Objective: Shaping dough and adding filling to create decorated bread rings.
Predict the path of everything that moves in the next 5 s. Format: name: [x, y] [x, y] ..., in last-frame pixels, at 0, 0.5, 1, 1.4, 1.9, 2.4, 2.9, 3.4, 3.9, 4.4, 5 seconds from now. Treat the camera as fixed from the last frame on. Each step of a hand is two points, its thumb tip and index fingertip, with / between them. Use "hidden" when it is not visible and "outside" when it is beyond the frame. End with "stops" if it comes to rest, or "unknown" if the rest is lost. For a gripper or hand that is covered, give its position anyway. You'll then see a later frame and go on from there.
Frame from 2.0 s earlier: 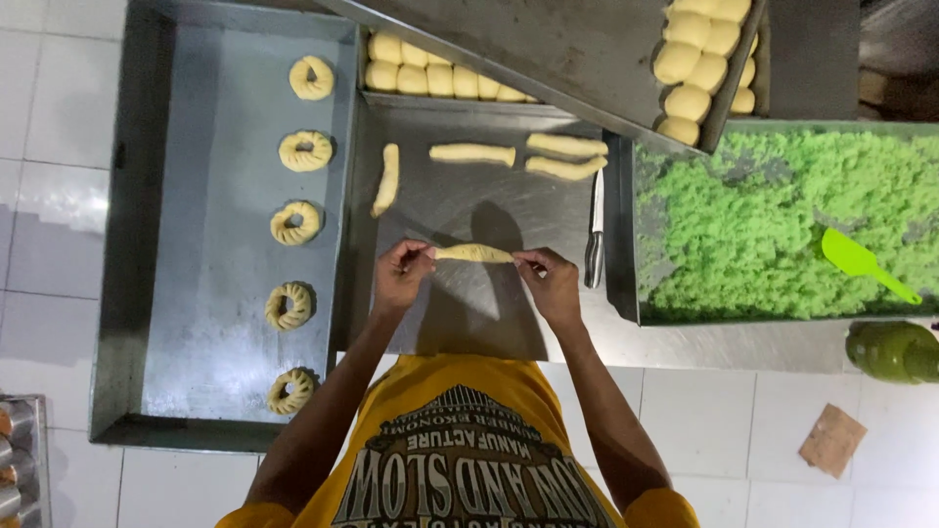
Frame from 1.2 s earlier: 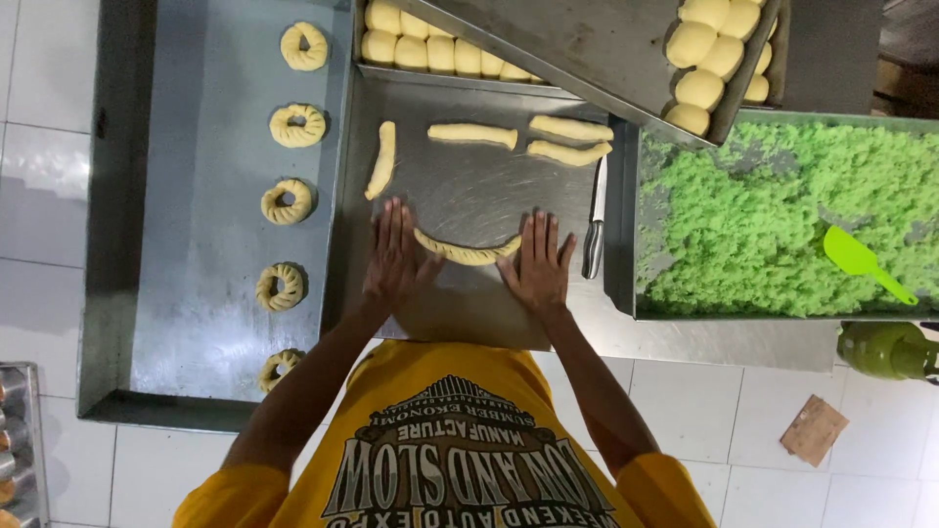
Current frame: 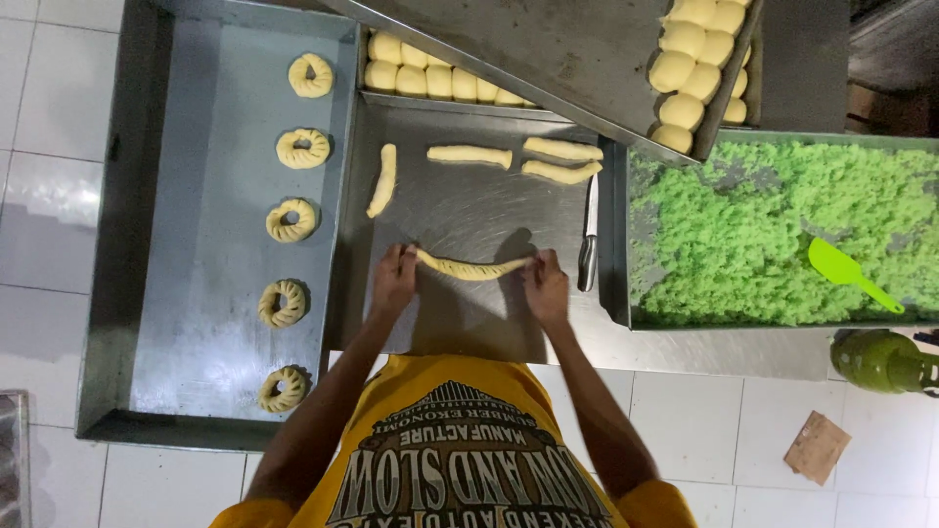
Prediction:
scored yellow dough piece: [471, 271] [467, 291] [465, 295] [465, 286] [464, 283] [461, 283] [457, 281] [455, 285] [427, 296] [233, 347] [204, 354]
left hand: [414, 250]/[414, 256] [432, 253]/[438, 251] [459, 258]/[448, 265] [457, 260]/[456, 265] [451, 250]/[445, 247] [446, 255]/[451, 258] [442, 257]/[446, 255] [438, 267]/[432, 263] [409, 276]/[419, 283] [199, 339]/[206, 327] [182, 347]/[187, 345]
right hand: [529, 260]/[530, 260] [492, 252]/[488, 252] [458, 267]/[462, 258] [466, 253]/[466, 255] [468, 259]/[463, 258] [471, 254]/[458, 246] [463, 261]/[457, 253] [459, 270]/[459, 265] [438, 267]/[428, 268] [236, 317]/[227, 320] [203, 337]/[204, 334]

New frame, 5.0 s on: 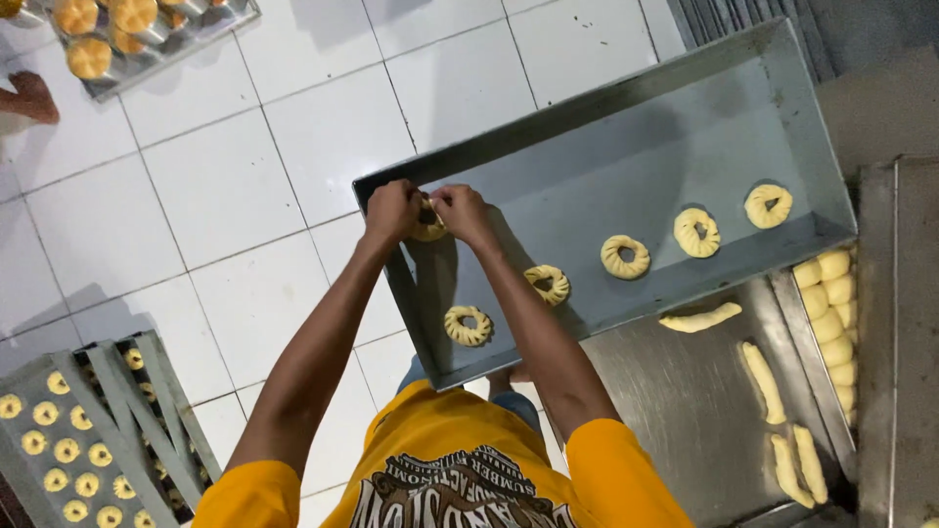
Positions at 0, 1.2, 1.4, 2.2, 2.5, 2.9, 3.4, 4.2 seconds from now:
scored yellow dough piece: [427, 220] [380, 199] stops
yellow dough piece: [701, 320] [679, 268] [685, 307] [653, 378] [661, 371] [669, 378] [654, 393] [673, 396]
black-handled knife: [742, 481] [742, 481] [742, 481] [742, 481] [742, 481] [742, 481] [742, 481] [725, 467]
left hand: [419, 196]/[418, 193] [633, 320]/[664, 282] [652, 301]/[688, 258] [619, 349]/[631, 342] [625, 397]/[653, 365] [647, 383]/[678, 340] [597, 347]/[627, 329] [623, 339]/[636, 332]
right hand: [433, 201]/[433, 197] [678, 278]/[680, 255] [666, 311]/[674, 294] [640, 390]/[649, 379] [625, 390]/[660, 375] [633, 369]/[677, 363] [643, 421]/[682, 414] [688, 452]/[726, 454]

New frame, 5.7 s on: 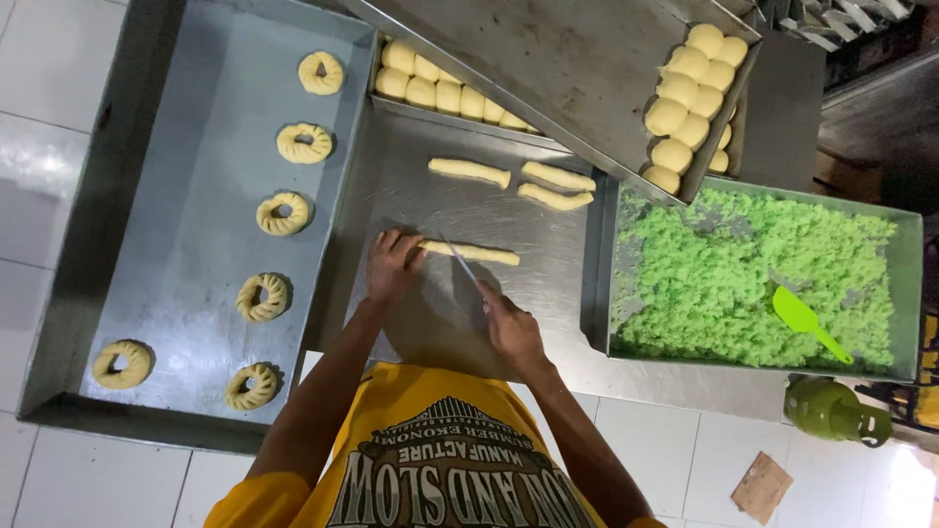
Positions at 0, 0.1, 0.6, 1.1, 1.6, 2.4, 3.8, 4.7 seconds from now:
black-handled knife: [474, 279] [472, 281] [460, 276] [469, 279] [482, 284] [495, 289] [505, 288] [520, 298]
right hand: [490, 307]/[486, 278] [489, 309]/[481, 279] [484, 311]/[465, 277] [493, 312]/[476, 279] [501, 315]/[489, 283] [511, 320]/[500, 286] [533, 335]/[515, 291] [541, 335]/[525, 297]

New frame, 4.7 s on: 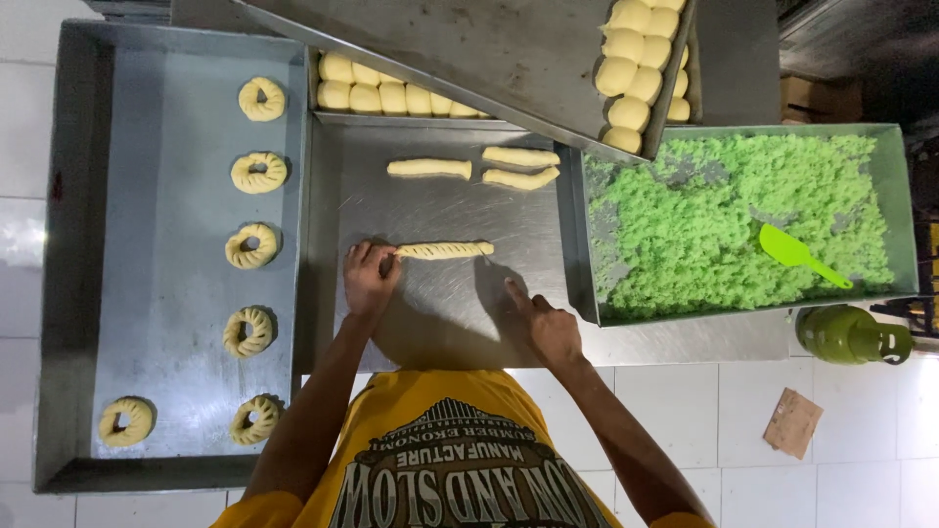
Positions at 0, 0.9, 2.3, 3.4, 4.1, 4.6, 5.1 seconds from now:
yellow dough piece: [443, 251] [444, 252] [444, 263] [442, 261] [442, 263] [435, 279] [441, 291]
black-handled knife: [508, 282] [548, 279] [553, 240] stops
left hand: [397, 257]/[391, 249] [398, 258]/[391, 245] [385, 268]/[385, 254] [405, 266]/[375, 228] [370, 270]/[361, 273] [360, 269]/[375, 263] [429, 250]/[428, 261]
right hand: [536, 315]/[512, 280] [553, 313]/[555, 284] [507, 266]/[505, 253] [482, 257]/[508, 223] [511, 275]/[521, 277] [510, 257]/[499, 259] [447, 258]/[446, 261]

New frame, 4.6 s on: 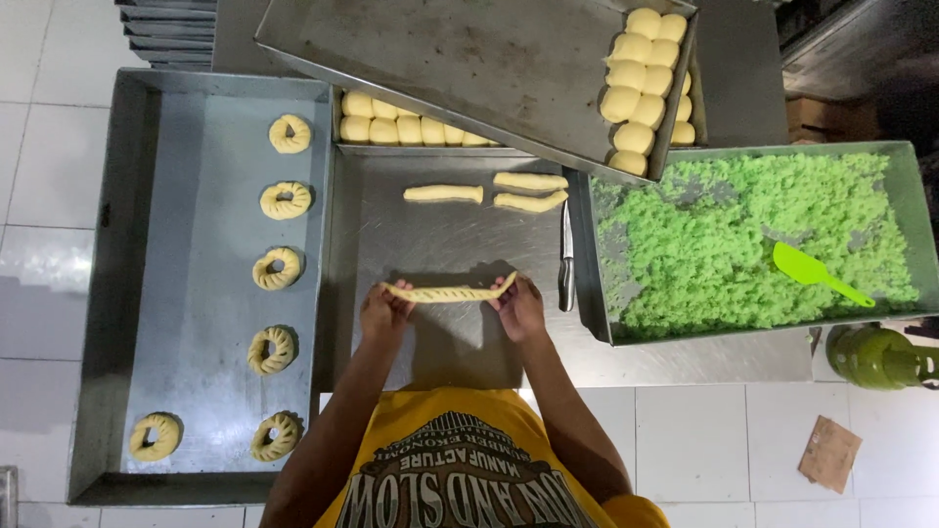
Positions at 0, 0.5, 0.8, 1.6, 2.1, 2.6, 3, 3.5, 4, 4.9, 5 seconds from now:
yellow dough piece: [449, 295] [454, 307] [454, 304] [455, 300] [455, 299] [454, 300] [455, 299] [417, 305] [277, 314] [149, 338] [145, 335]
left hand: [377, 285]/[391, 280] [443, 267]/[442, 277] [451, 272]/[446, 284] [444, 276]/[442, 276] [447, 274]/[448, 281] [442, 277]/[441, 273] [445, 293]/[441, 286] [395, 286]/[405, 288] [261, 300]/[267, 290] [137, 334]/[147, 342] [137, 330]/[138, 336]
right hand: [522, 273]/[511, 275] [460, 274]/[459, 277] [452, 278]/[455, 272] [457, 274]/[454, 270] [467, 267]/[458, 262] [455, 286]/[455, 265] [457, 281]/[456, 265] [426, 282]/[418, 271] [293, 281]/[281, 273] [160, 312]/[147, 304] [158, 312]/[152, 312]

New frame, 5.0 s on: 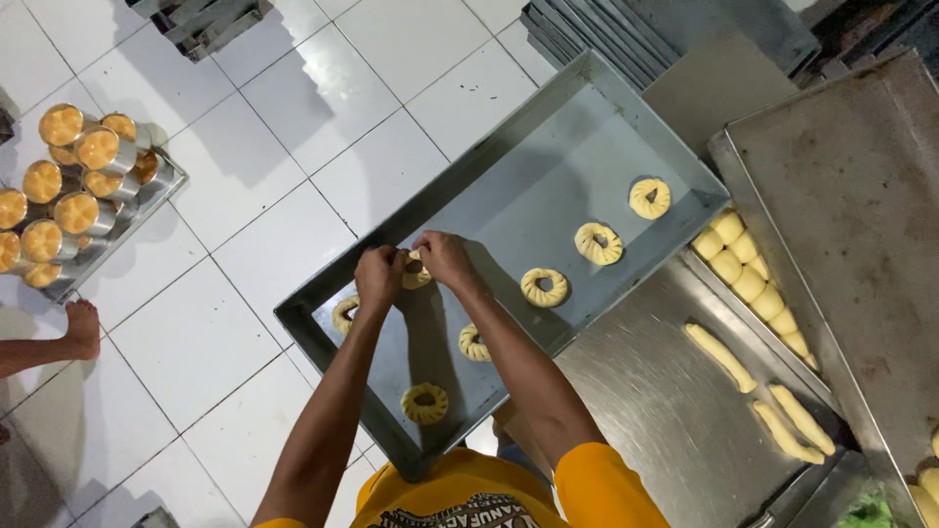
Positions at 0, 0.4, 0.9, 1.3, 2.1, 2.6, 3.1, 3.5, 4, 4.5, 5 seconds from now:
yellow dough strip: [720, 356] [720, 356] [720, 356] [704, 316] [668, 394] [637, 394] [653, 386] [638, 404] [663, 401] [662, 402] [652, 392]
black-handled knife: [781, 499] [781, 499] [781, 499] [781, 499] [781, 499] [781, 499] [781, 499] [781, 499] [781, 499] [781, 499] [750, 480]
left hand: [404, 251]/[397, 252] [393, 246]/[388, 242] [487, 302]/[483, 272] [656, 379]/[669, 345] [647, 390]/[660, 374] [658, 446]/[664, 389] [652, 400]/[668, 357] [591, 391]/[612, 372] [623, 383]/[632, 375] [612, 376]/[626, 362] [677, 461]/[707, 427]
right hand: [423, 244]/[418, 238] [425, 247]/[421, 238] [689, 336]/[707, 316] [695, 319]/[705, 305] [704, 423]/[709, 409] [638, 414]/[666, 389] [649, 391]/[683, 362] [666, 447]/[691, 428] [698, 445]/[700, 430] [700, 453]/[713, 443] [709, 496]/[746, 490]

